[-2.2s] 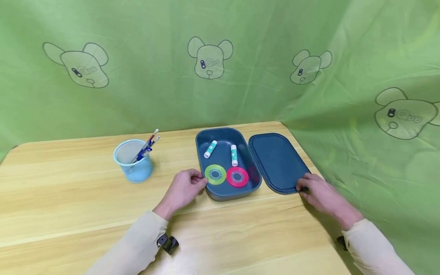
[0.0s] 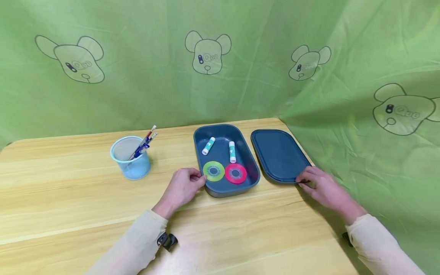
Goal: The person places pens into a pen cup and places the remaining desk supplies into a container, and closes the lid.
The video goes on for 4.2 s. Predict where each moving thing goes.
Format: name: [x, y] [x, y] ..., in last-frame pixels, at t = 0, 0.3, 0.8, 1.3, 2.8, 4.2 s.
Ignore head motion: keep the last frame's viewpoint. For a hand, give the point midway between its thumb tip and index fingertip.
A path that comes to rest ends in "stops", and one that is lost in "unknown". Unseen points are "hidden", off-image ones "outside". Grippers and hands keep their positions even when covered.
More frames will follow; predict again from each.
dark blue container lid: [280, 156] [282, 156] [283, 152] [287, 136] [245, 147] [234, 157]
right hand: [308, 183] [310, 184] [313, 174] [323, 160] [276, 171] [258, 190]

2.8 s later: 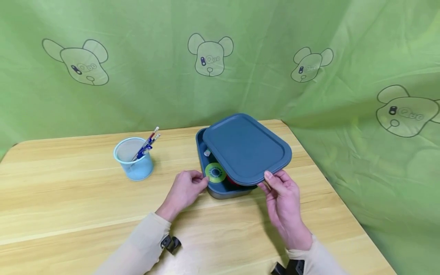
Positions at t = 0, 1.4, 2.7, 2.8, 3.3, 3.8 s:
dark blue container lid: [247, 148] [236, 158] [229, 158] stops
left hand: [219, 179] [218, 177] [215, 167] stops
right hand: [278, 172] [260, 191] [249, 191] [248, 192] [257, 190] [278, 170]

